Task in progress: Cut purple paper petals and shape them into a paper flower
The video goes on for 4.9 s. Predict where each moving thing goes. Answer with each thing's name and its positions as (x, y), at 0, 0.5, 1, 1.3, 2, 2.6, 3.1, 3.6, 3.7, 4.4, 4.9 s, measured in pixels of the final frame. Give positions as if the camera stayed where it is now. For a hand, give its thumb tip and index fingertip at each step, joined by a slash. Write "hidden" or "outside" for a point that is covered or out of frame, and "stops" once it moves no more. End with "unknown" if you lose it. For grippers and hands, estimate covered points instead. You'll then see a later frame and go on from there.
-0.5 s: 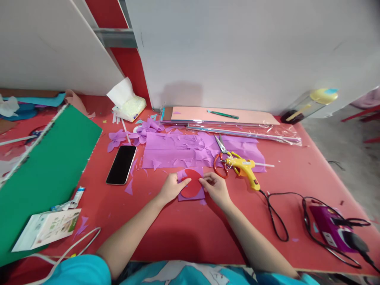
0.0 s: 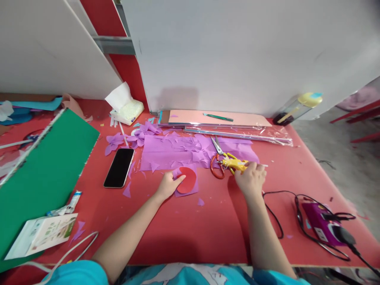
red paper petal template: (187, 180) (186, 178) (186, 179) (186, 180) (184, 175) (180, 159) (175, 165) (175, 168) (176, 168) stops
folded purple paper square: (186, 183) (185, 181) (185, 181) (185, 181) (183, 178) (178, 163) (172, 169) (172, 172) (172, 171) (174, 173) (176, 172)
yellow hot glue gun: (239, 165) (243, 163) (269, 163) (270, 167) stops
red and yellow scissors: (220, 155) (220, 155) (220, 155) (221, 155) (225, 157) (201, 181) (196, 183) (191, 186) stops
left hand: (185, 177)/(185, 175) (184, 175)/(184, 174) (184, 175)/(184, 175) (185, 176)/(185, 175) (183, 171)/(184, 168) (178, 154)/(177, 154) (173, 160)/(171, 163) (174, 162)/(173, 161) (174, 162)/(174, 162) (176, 163)/(163, 171) (176, 163)/(161, 170)
right hand: (238, 170)/(242, 165) (245, 171)/(250, 169) (267, 167)/(272, 165) (224, 165)/(227, 158) (221, 164)/(230, 158) (198, 183)/(193, 183) unknown

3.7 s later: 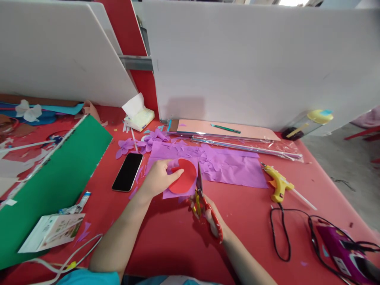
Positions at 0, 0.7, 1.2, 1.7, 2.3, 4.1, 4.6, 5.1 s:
red paper petal template: (184, 176) (186, 177) (187, 177) (188, 176) (188, 176) hidden (186, 180) (190, 181)
left hand: (183, 170)/(183, 170) (184, 171)/(172, 177) stops

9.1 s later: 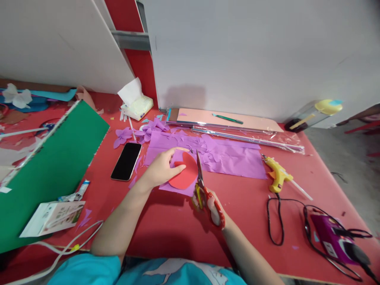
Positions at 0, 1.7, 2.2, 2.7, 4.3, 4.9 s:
left hand: (183, 166)/(187, 152) (181, 164)/(173, 163) (182, 167)/(171, 165) (185, 167)/(180, 165) (184, 167)/(182, 156) (183, 166)/(182, 157)

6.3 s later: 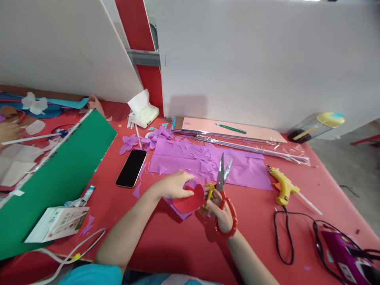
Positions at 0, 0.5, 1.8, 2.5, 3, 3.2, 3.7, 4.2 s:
red paper petal template: (190, 200) (194, 205) (194, 201) (182, 185) (182, 188) (184, 189) (188, 191) (188, 191)
folded purple paper square: (185, 203) (190, 206) (191, 202) (179, 187) (179, 190) (181, 193) (185, 194) (185, 193)
red and yellow scissors: (219, 189) (220, 191) (219, 192) (208, 194) (203, 194) stops
left hand: (193, 193)/(195, 189) (198, 198)/(198, 192) (202, 190)/(204, 192) (186, 172)/(177, 177) (186, 174)/(177, 177) (188, 176)/(174, 179) (192, 176)/(179, 179) (192, 176)/(179, 180)
right hand: (207, 200)/(204, 191) (203, 200)/(206, 190) (204, 198)/(206, 189) (209, 206)/(199, 200) (215, 214)/(195, 200) (214, 214)/(193, 202) (217, 213)/(196, 210) (216, 211)/(197, 209)

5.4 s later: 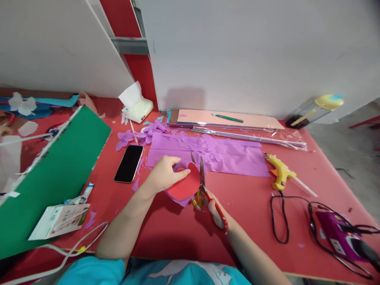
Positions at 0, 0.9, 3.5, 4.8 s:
folded purple paper square: (182, 186) (179, 187) (198, 203) (177, 187)
left hand: (189, 170)/(174, 173) (187, 170)/(172, 171) (191, 192)/(204, 195) (186, 171)/(177, 175)
right hand: (213, 202)/(193, 198) (211, 200)/(195, 201) (199, 189)/(199, 195) (211, 204)/(194, 193)

